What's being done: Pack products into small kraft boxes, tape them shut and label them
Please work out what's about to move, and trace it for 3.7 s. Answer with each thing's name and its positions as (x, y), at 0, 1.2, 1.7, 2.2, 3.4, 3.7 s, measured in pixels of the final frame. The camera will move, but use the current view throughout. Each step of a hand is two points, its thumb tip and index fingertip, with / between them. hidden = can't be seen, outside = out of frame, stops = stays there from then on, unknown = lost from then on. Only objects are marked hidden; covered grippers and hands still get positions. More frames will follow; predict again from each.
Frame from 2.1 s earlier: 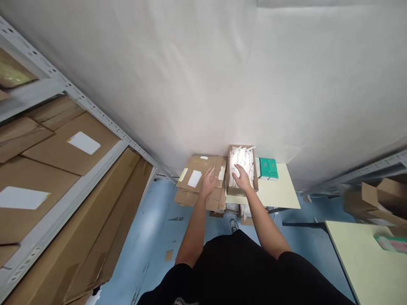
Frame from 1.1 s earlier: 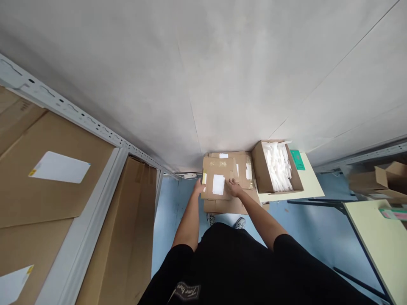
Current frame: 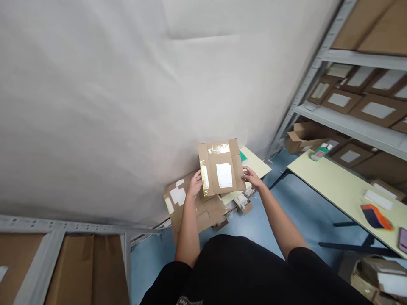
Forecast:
small kraft cardboard box: (221, 168) (346, 158) (333, 170) (349, 163) (353, 161) (348, 163)
left hand: (205, 181)/(202, 169) (318, 155)/(321, 150) (318, 164)/(316, 158) unknown
right hand: (243, 177)/(240, 168) (363, 178)/(368, 174) (344, 185)/(345, 182) (346, 179)/(346, 174) unknown

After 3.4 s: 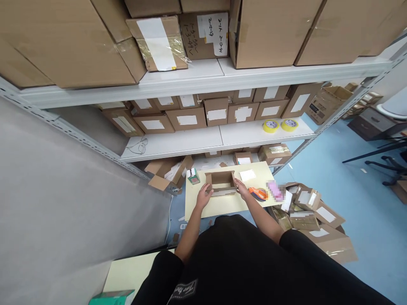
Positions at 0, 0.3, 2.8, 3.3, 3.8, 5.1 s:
small kraft cardboard box: (222, 183) (221, 184) hidden (224, 191) hidden (222, 194)
orange and blue tape dispenser: (258, 194) (258, 194) (256, 192) (239, 177) (228, 183) (224, 184)

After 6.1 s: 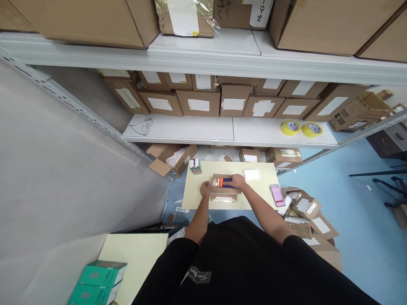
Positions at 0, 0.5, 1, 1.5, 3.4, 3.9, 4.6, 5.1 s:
small kraft cardboard box: (225, 191) (228, 189) (229, 187) (228, 186) (230, 180) (231, 184) stops
orange and blue tape dispenser: (225, 182) (235, 183) (250, 186) (254, 191) (261, 194) stops
left hand: (210, 180)/(211, 183) (216, 179)/(212, 178) (216, 179)/(214, 177) (215, 178)/(213, 177) (219, 194)/(217, 180) (227, 186)/(226, 180) (223, 196)/(213, 179) (222, 194)/(220, 191)
right hand: (223, 184)/(229, 182) (232, 185)/(240, 183) (246, 187)/(252, 185) (256, 190)/(257, 193) (242, 197)/(241, 186) (241, 185)/(238, 179) (237, 194)/(244, 184) (240, 193)/(251, 185)

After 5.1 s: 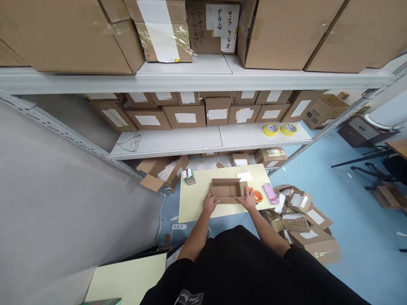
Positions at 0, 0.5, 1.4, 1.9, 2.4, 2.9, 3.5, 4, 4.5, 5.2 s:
small kraft cardboard box: (226, 191) (226, 192) (210, 224) outside outside outside outside outside (199, 243) (222, 193)
bunch of white sachets: hidden hidden hidden hidden hidden hidden hidden outside (223, 304) (220, 201)
left hand: (219, 201)/(216, 198) (217, 202)/(216, 203) (213, 246)/(213, 246) outside outside outside outside outside (204, 263)/(202, 262) (214, 203)/(214, 200)
right hand: (236, 197)/(246, 187) (237, 195)/(239, 186) (215, 208)/(211, 190) (182, 290)/(164, 274) outside outside outside outside (211, 242)/(201, 230) (230, 196)/(229, 184)

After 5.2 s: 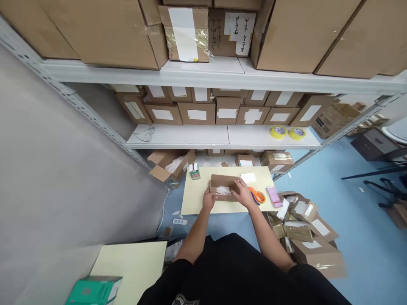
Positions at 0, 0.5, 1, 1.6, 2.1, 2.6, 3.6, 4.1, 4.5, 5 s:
small kraft cardboard box: (225, 188) (224, 186) (224, 186) (224, 186) (224, 186) (228, 183) (226, 194) (219, 209) (193, 280) outside
green and white product carton: (195, 171) (194, 172) (191, 171) (212, 172) (228, 175) (228, 182) (224, 194) (218, 212) (194, 280) outside
bunch of white sachets: (223, 191) (204, 179) (204, 179) hidden hidden hidden hidden hidden hidden hidden
left hand: (216, 197)/(217, 194) (195, 179)/(194, 173) unknown
right hand: (233, 191)/(233, 179) (202, 174)/(203, 165) (190, 176)/(187, 169) (216, 180)/(218, 167) (234, 184)/(238, 174) (236, 191)/(241, 181) (233, 184)/(232, 186) (226, 196)/(223, 184) (188, 259)/(176, 246) outside

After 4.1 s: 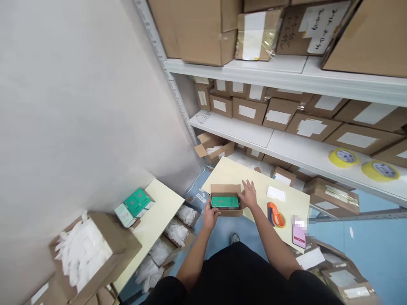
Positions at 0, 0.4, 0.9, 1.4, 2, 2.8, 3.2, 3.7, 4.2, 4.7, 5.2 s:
small kraft cardboard box: (226, 200) (183, 232) (122, 302) (118, 304) (120, 301) (170, 231) (206, 202) (235, 190) (233, 186) stops
green and white product carton: (225, 202) (181, 236) outside (114, 304) outside (163, 242) (204, 207) (232, 191) (233, 186) stops
bunch of white sachets: hidden hidden hidden (114, 256) (93, 260) (168, 235) (208, 203) (235, 191) (235, 185) stops
left hand: (218, 214)/(220, 212) (180, 252)/(180, 249) outside outside outside (169, 249)/(169, 246) (203, 216)/(203, 214) (226, 197)/(227, 196) (222, 184)/(220, 180) (223, 199)/(227, 189) (227, 187)/(229, 175)
right hand: (239, 193)/(241, 182) (186, 215)/(184, 202) (98, 284)/(92, 270) (111, 264)/(112, 255) (97, 260)/(94, 260) (169, 239)/(165, 225) (213, 204)/(212, 192) (248, 197)/(252, 188) (246, 196)/(253, 190) (240, 197)/(247, 194) (244, 197)/(249, 192)

